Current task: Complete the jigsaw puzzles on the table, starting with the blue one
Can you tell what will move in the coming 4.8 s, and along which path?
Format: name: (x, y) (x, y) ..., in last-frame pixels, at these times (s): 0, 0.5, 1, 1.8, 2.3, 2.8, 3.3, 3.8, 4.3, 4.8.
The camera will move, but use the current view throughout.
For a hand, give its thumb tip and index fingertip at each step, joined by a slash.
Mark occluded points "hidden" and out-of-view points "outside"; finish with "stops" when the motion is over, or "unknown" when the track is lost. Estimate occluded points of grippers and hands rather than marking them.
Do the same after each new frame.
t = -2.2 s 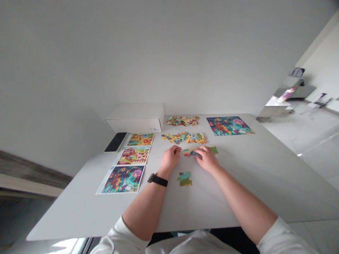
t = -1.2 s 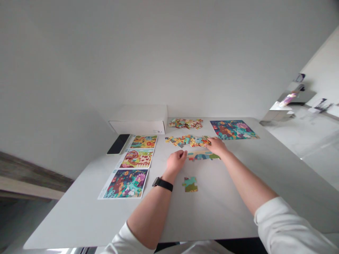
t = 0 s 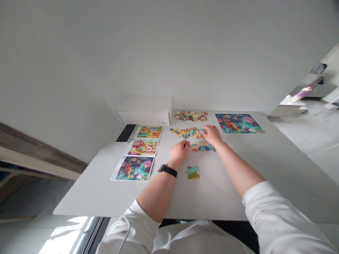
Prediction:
teal corner piece with red leaves: hidden (193, 133) (200, 154) (194, 158) (193, 160) (183, 168) (184, 172) stops
left hand: (188, 142)/(188, 148) (187, 141)/(188, 146) (181, 137)/(184, 142) (195, 154)/(189, 157) (194, 157)/(190, 156) (185, 168)/(181, 164) (186, 173)/(180, 167) (184, 173)/(181, 167) stops
right hand: (202, 132)/(201, 128) (193, 134)/(193, 131) (201, 148)/(200, 145) (198, 155)/(197, 154) (196, 158)/(197, 158) (196, 167)/(193, 163) (195, 177)/(190, 166) stops

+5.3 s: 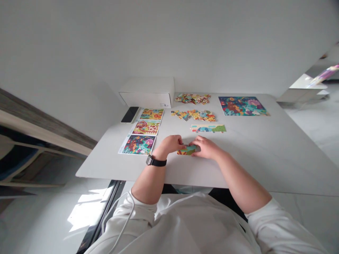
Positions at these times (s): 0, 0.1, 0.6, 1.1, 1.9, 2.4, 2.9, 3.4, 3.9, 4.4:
gray, blue and yellow puzzle piece: hidden hidden hidden hidden (188, 117) (189, 120) (196, 127) (190, 131) (190, 132) (188, 134)
left hand: (184, 147)/(180, 146) (184, 147)/(180, 145) (177, 122)/(172, 134) (168, 118)/(166, 131) (169, 118)/(168, 128) (170, 116)/(168, 126) (187, 127)/(184, 130) (191, 133)/(186, 133) (189, 129)/(185, 133) (187, 132)/(183, 130)
right hand: (192, 155)/(189, 147) (192, 156)/(189, 146) (195, 137)/(201, 146) (202, 126)/(197, 120) (186, 120)/(186, 115) (189, 117)/(194, 118) (199, 127)/(201, 128) (194, 132)/(195, 131) (194, 133)/(194, 132) (192, 136)/(192, 134)

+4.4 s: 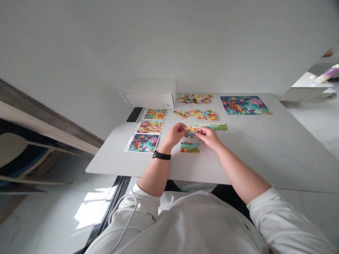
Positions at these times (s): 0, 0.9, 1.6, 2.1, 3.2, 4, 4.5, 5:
gray, blue and yellow puzzle piece: (190, 132) (186, 138) stops
yellow and brown edge piece: hidden hidden hidden hidden hidden (186, 114) (203, 124) (195, 129)
left hand: (189, 130)/(186, 128) (182, 136)/(182, 134) (184, 140)/(183, 135) (184, 139)/(183, 135) (169, 119)/(167, 128) (169, 117)/(170, 128) (177, 121)/(179, 127) (193, 134)/(192, 131)
right hand: (194, 134)/(195, 133) (192, 143)/(189, 140) (191, 144)/(187, 142) (191, 144)/(187, 143) (187, 114)/(188, 112) (187, 115)/(188, 114) (206, 121)/(208, 120) (199, 126)/(201, 125)

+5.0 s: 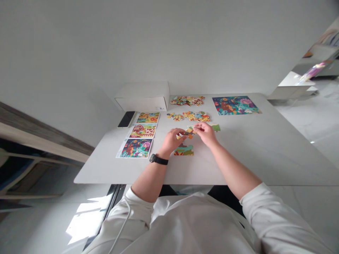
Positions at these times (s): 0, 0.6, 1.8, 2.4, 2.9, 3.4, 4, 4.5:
teal corner piece with red leaves: (180, 151) (180, 151) (180, 151) (180, 151) (180, 151) (180, 151) (179, 157) (178, 158)
yellow and brown edge piece: (189, 131) (187, 129) (184, 131) (180, 132) (180, 135) (180, 134) (180, 139) (180, 140)
left hand: (186, 136)/(185, 134) (186, 131)/(182, 133) (182, 131)/(181, 132) (173, 130)/(173, 126) (176, 135)/(177, 130) (176, 135)/(178, 130) (176, 139)/(179, 134) (177, 136)/(179, 131)
right hand: (192, 128)/(194, 127) (188, 132)/(190, 134) (190, 136)/(187, 133) (183, 134)/(182, 133) (184, 136)/(181, 133) (185, 136)/(182, 135) (184, 140)/(182, 140) (201, 129)/(199, 125)

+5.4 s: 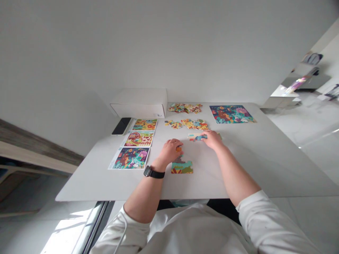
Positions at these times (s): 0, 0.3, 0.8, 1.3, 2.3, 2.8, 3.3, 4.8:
left hand: (181, 153)/(183, 146) (181, 144)/(182, 141) (176, 139)/(178, 139) (175, 140)/(178, 139) (175, 140)/(177, 137) (175, 140)/(177, 137) (175, 141)/(177, 138) (191, 150)/(190, 145)
right hand: (202, 139)/(200, 136) (201, 133)/(199, 130) (197, 128)/(198, 123) (200, 126)/(205, 123) (208, 119)/(209, 117) (207, 123)/(207, 120) (211, 131)/(211, 124) (196, 155)/(192, 145)

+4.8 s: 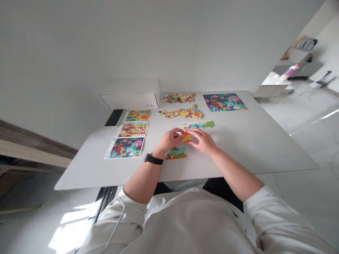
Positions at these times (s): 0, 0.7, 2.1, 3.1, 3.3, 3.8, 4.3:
orange corner piece with yellow leaves: (186, 138) (208, 141) (209, 152) stops
orange and yellow puzzle piece: hidden hidden hidden (200, 116) (193, 120) (183, 129) (185, 131)
left hand: (184, 137)/(183, 133) (184, 139)/(187, 135) (182, 137)/(186, 135) (180, 135)/(184, 133) (184, 132)/(183, 128) stops
right hand: (190, 142)/(185, 132) (210, 146)/(206, 141) (212, 131)/(210, 126) (200, 120)/(200, 115) (193, 126)/(194, 117) (187, 133)/(187, 126) (188, 132)/(189, 132)

